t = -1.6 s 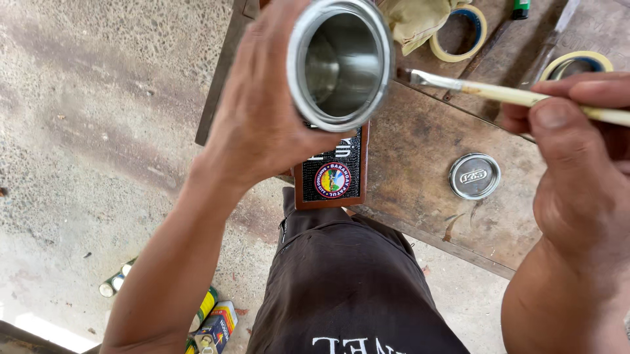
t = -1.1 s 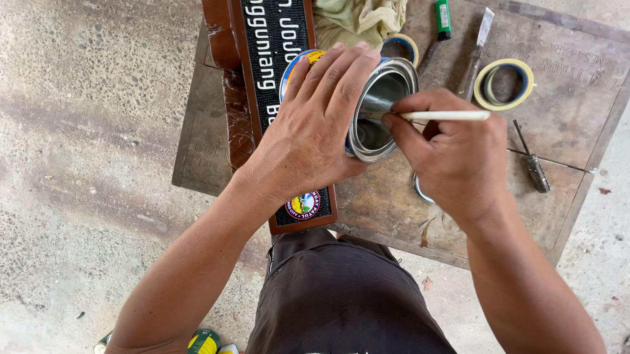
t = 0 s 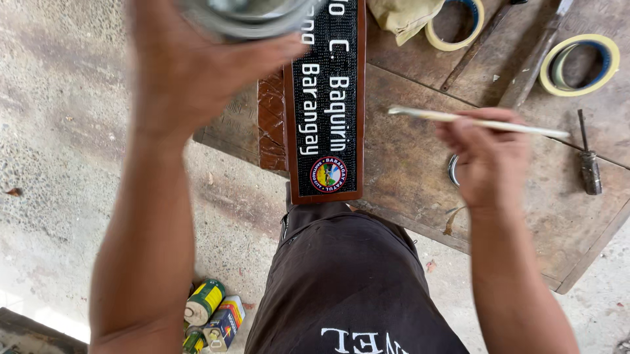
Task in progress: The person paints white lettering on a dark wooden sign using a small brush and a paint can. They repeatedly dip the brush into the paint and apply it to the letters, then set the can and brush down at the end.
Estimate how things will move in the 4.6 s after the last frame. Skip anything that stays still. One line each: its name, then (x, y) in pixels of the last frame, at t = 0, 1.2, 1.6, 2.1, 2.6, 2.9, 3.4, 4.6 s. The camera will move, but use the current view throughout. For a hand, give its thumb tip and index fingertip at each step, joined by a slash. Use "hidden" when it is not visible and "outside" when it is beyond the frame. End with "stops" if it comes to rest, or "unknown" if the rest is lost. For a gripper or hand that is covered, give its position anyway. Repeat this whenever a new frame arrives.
blue and yellow paint can: (246, 12) (78, 98) (198, 73) (389, 84) (426, 49) outside outside (100, 40)
small white-handled paintbrush: (477, 122) (407, 119) (518, 88) (489, 104) (561, 60) (610, 20) (436, 44) (401, 7)
left hand: (246, 68)/outside (120, 138)/(85, 113) (262, 141)/(131, 52) (393, 145)/(407, 28) (424, 120)/outside (426, 70)/outside (177, 70)/outside (164, 109)/(52, 45)
right hand: (470, 120)/(479, 116) (390, 121)/(399, 117) (496, 87)/(508, 83) (444, 100)/(451, 92) (596, 61)/(597, 58) outside (420, 40)/(428, 33) (384, 8)/(390, 8)

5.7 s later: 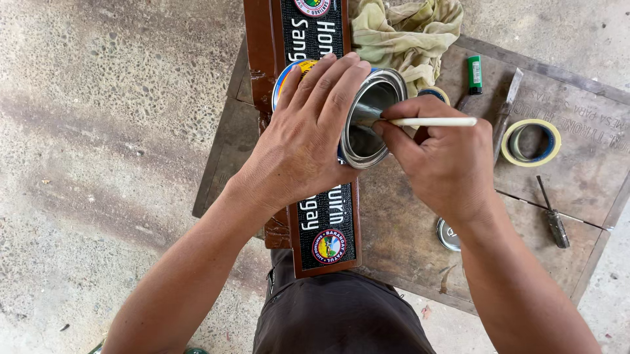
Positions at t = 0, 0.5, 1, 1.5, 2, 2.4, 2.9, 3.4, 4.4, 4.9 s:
blue and yellow paint can: (346, 110) (318, 62) (153, 96) (127, 139) (128, 141) (147, 136) (277, 111) (337, 105) (147, 85) (132, 107)
small white-handled paintbrush: (418, 122) (486, 83) (392, 112) (384, 103) (381, 98) (374, 110) (450, 99) (413, 106) (369, 136) (372, 137)
left hand: (354, 170)/(359, 67) (339, 119)/(285, 5) (207, 147)/(102, 80) (177, 186)/(70, 137) (182, 190)/(74, 139) (199, 189)/(88, 128) (303, 166)/(236, 68) (360, 159)/(341, 56) (202, 135)/(92, 69) (188, 159)/(75, 101)
right hand: (387, 123)/(393, 115) (498, 80)/(506, 76) (382, 106)/(390, 104) (371, 101)/(380, 98) (370, 98)/(375, 97) (363, 109)/(371, 107) (439, 96)/(453, 91) (385, 109)/(393, 103) (355, 129)/(362, 126) (354, 130)/(357, 128)

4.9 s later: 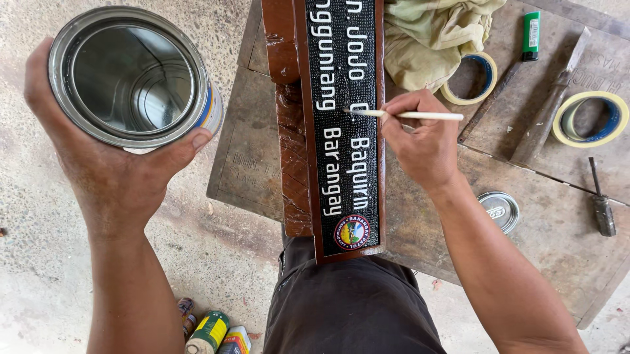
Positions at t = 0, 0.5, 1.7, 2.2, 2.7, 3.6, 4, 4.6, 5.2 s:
blue and yellow paint can: (135, 82) (146, 83) (363, 108) (482, 170) (538, 157) (513, 169) stops
small white-handled paintbrush: (404, 114) (412, 85) (526, 156) outside outside (536, 172) stops
left hand: (200, 141)/(67, 79) (204, 147)/(75, 80) (381, 170)/(367, 49) (465, 219)/(469, 115) (548, 199)/(533, 83) (400, 193)/(388, 152) (259, 181)/(235, 163) (310, 159)/(278, 147) (330, 185)/(291, 160)
right hand: (383, 106)/(387, 103) (388, 82)/(396, 82) (450, 126)/(467, 117) outside outside (493, 146)/(519, 102) (489, 152)/(538, 104) (393, 175)/(388, 182) (401, 170)/(377, 178)

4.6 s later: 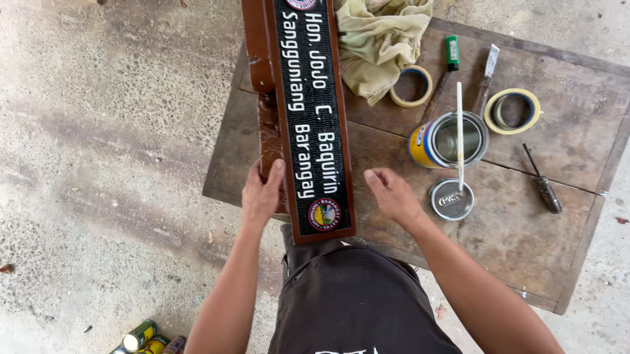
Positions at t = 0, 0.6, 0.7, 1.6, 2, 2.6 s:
wooden name sign: (301, 100) (301, 100) (300, 99) (293, 103) (287, 107) (281, 108)
left hand: (287, 152)/(263, 150) (305, 174)/(275, 162) (302, 174)/(274, 162) (244, 245)/(287, 221) (239, 247)/(276, 217) (233, 247)/(270, 219)
right hand: (359, 164)/(359, 175) (365, 160)/(353, 178) (365, 162)/(344, 180) (350, 171)/(327, 184) (350, 157)/(330, 190) (395, 85)/(403, 79)

